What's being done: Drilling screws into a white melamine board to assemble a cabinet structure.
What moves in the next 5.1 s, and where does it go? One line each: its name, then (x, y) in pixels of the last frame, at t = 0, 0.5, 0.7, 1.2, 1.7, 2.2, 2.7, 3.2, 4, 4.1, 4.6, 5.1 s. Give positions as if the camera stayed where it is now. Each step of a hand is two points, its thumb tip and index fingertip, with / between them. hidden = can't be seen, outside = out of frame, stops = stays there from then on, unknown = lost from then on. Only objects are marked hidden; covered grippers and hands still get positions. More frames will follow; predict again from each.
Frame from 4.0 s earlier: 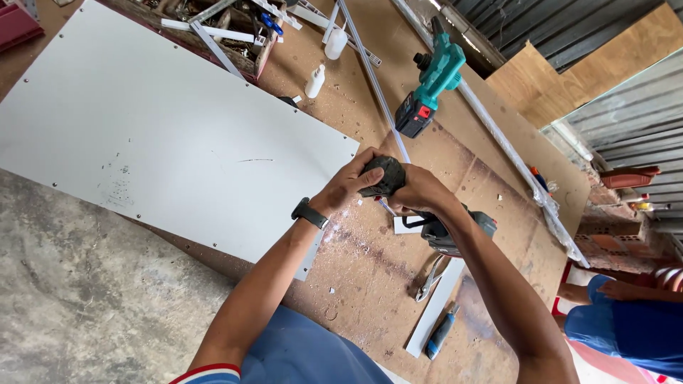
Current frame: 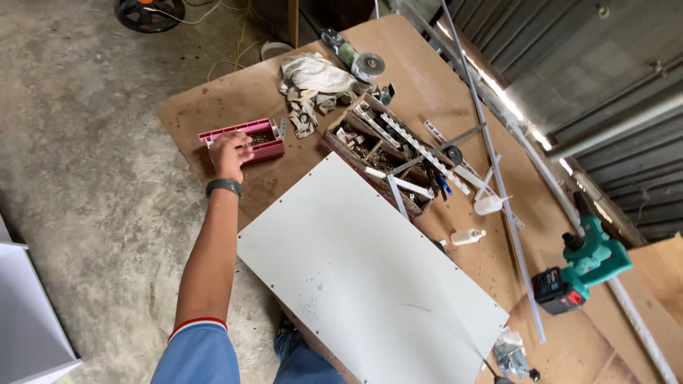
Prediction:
left hand: (239, 134)/(239, 133) (300, 160)/(300, 159) (303, 160)/(301, 169) (303, 154)/(301, 157) (417, 326)/(418, 331) outside outside outside outside outside outside outside

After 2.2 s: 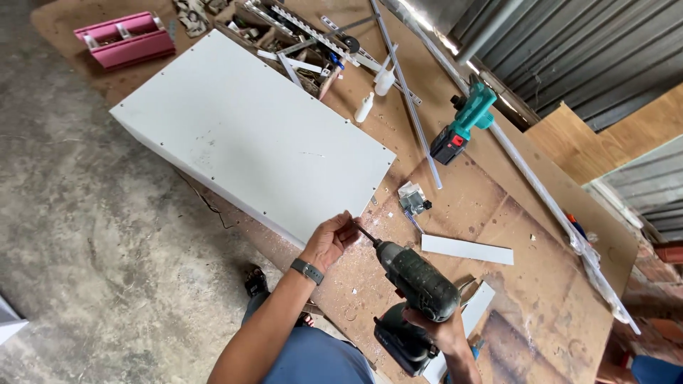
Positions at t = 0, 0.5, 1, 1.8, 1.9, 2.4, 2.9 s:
dark cordless drill: (419, 290) (427, 311) (421, 279) (396, 211) stops
small metal screw: (353, 222) (356, 253) (364, 230) (357, 223) stops
left hand: (346, 214)/(349, 216) (353, 244)/(356, 247) (363, 233)/(366, 230) (339, 250)/(329, 259) (327, 245)/(304, 258) (331, 241)/(292, 243) (331, 238)/(301, 251)
right hand: (404, 313)/(409, 285) (414, 337)/(417, 311) (412, 302)/(409, 278) (413, 238)/(394, 213) (412, 237)/(397, 221) (415, 239)/(398, 224) (417, 234)/(398, 218)

